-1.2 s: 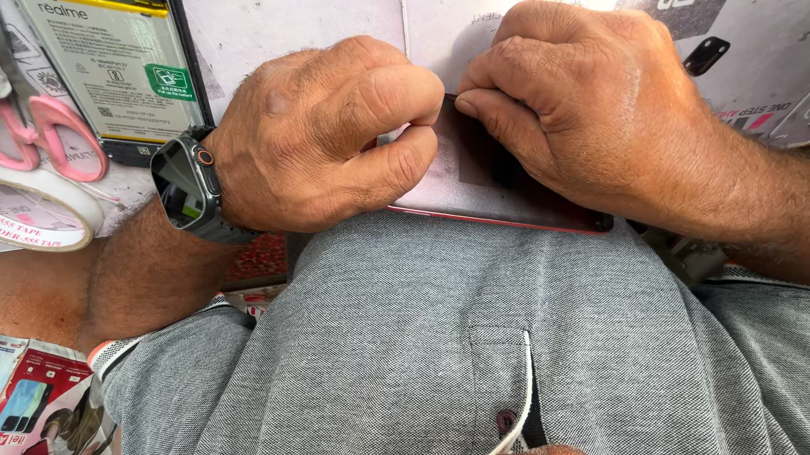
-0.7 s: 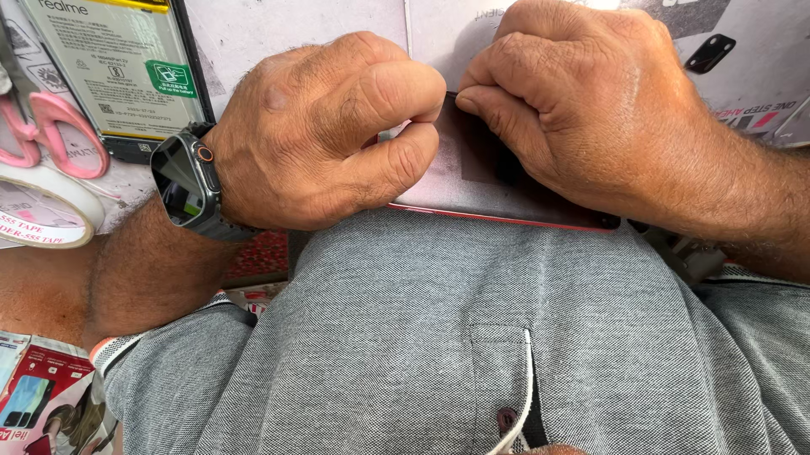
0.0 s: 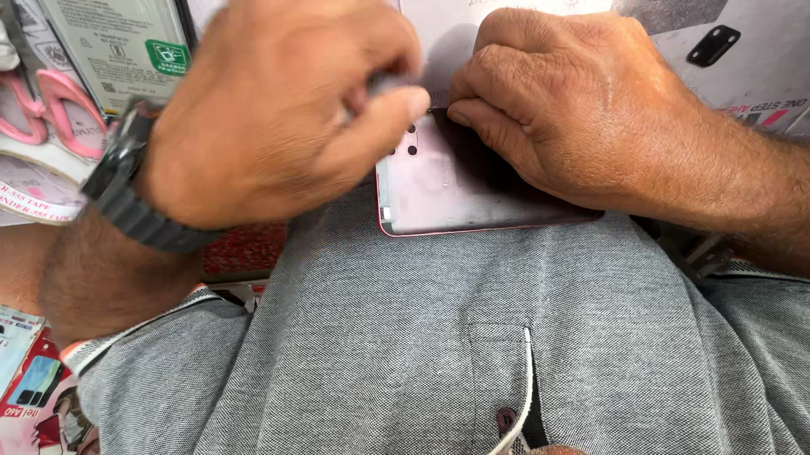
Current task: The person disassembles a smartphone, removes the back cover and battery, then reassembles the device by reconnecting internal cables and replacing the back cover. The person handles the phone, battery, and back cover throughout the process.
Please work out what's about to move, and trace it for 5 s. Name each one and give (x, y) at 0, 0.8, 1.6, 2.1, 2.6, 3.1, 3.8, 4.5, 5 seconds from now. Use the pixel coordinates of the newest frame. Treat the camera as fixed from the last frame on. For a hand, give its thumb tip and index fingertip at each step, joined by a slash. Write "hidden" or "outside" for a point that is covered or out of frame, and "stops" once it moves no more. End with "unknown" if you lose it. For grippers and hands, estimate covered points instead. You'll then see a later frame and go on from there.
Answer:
red-edged phone back cover: (489, 168) (470, 164) (472, 160) (471, 156) (467, 154) (477, 150) stops
small thin pink side button strip: hidden hidden (435, 113) (437, 106) (435, 101) (430, 90) hidden hidden hidden
left hand: (414, 108)/(393, 77) (415, 107)/(402, 117) (399, 96)/(398, 100) (413, 108)/(398, 101) (416, 104)/(387, 104) (410, 86)/(400, 84) (417, 90)/(403, 83) (418, 74)/(398, 80) (417, 80)/(390, 89)
right hand: (458, 127)/(478, 99) (468, 124)/(463, 96) (459, 120)/(463, 92) (460, 117)/(464, 90) (447, 124)/(453, 89) (450, 110)/(457, 83) (454, 93)/(476, 79) (491, 100)/(491, 58) (488, 99)/(495, 76)

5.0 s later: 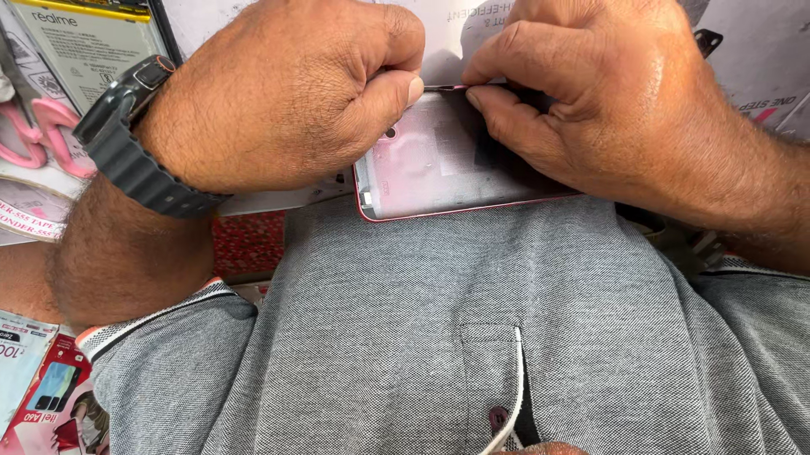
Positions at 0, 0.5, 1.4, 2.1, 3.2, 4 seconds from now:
red-edged phone back cover: (468, 148) (472, 148) (481, 141) stops
left hand: (408, 83)/(382, 93) (416, 83)/(396, 90) (420, 75)/(389, 87) (424, 78)/(401, 74) (418, 74)/(393, 76) (417, 73)/(388, 84)
right hand: (481, 99)/(487, 76) (491, 108)/(495, 79) (479, 82)/(497, 70) (473, 91)/(504, 73) (489, 90)/(493, 68) (485, 84)/(478, 54)

